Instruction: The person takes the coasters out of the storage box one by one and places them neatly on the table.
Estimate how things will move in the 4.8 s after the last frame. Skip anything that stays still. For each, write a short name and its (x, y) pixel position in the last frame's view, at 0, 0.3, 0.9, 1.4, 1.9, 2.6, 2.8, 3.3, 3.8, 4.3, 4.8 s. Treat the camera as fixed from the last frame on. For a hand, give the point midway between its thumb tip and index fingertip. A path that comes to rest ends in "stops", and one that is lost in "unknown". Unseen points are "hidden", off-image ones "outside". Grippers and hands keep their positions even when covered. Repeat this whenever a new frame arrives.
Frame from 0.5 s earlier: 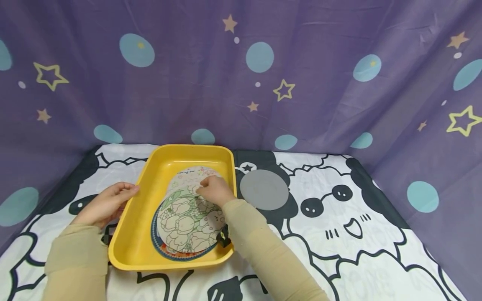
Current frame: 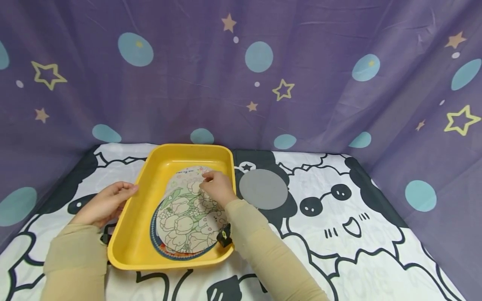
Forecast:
green tulip and bunny coaster: (191, 220) (191, 218) (191, 218) (190, 217) (191, 217) (190, 216) (190, 217) (189, 220) (185, 216) (182, 197) (187, 177)
right hand: (196, 180) (193, 188) (191, 188) (189, 190) (190, 190) (188, 189) (187, 192) (186, 196) (185, 190) (189, 177) (198, 166)

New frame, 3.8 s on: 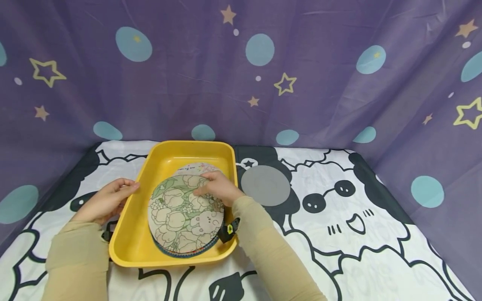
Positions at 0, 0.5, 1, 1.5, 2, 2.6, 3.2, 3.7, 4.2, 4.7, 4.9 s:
green tulip and bunny coaster: (186, 214) (182, 194) (188, 174) (193, 166) (197, 161) (204, 146) (220, 136) (246, 139) (276, 138) (298, 140) (302, 141)
right hand: (185, 188) (189, 174) (198, 164) (206, 159) (210, 155) (222, 144) (241, 138) (266, 144) (295, 145) (315, 149) (318, 151)

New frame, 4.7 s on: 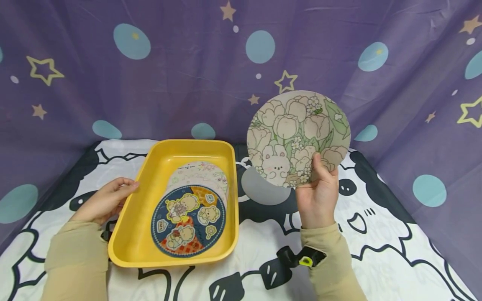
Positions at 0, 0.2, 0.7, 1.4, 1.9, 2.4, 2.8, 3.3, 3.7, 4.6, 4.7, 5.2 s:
green tulip and bunny coaster: (299, 139) (303, 140) (314, 142) (318, 146) (320, 149) (325, 151) (326, 155) (326, 159) (326, 169) (324, 175) stops
right hand: (316, 148) (320, 150) (330, 151) (332, 154) (334, 156) (338, 158) (338, 161) (336, 164) (336, 168) (333, 173) (333, 174) (333, 177)

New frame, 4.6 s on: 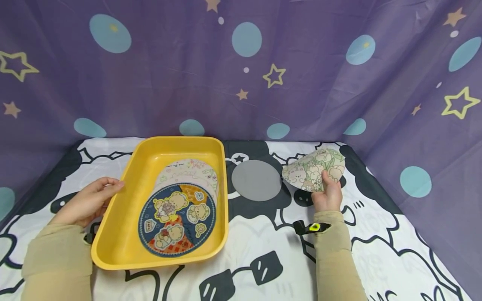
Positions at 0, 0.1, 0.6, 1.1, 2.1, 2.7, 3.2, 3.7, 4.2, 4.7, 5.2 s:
green tulip and bunny coaster: (314, 170) (314, 171) (314, 173) (314, 177) (311, 180) stops
right hand: (323, 167) (323, 168) (323, 171) (325, 175) (324, 182) (323, 184) (322, 184) (322, 185) (334, 188) (338, 188) unknown

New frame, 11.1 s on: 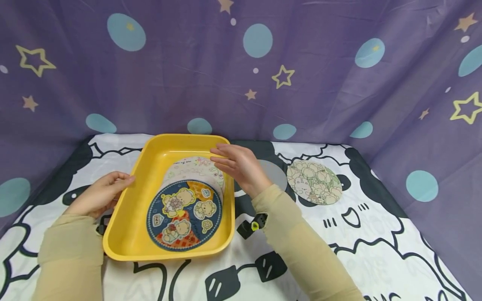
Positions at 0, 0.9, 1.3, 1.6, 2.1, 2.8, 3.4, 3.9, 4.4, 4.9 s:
right hand: (212, 146) (192, 152) (187, 161) (186, 165) (187, 171) (189, 177) (187, 186) (183, 194) stops

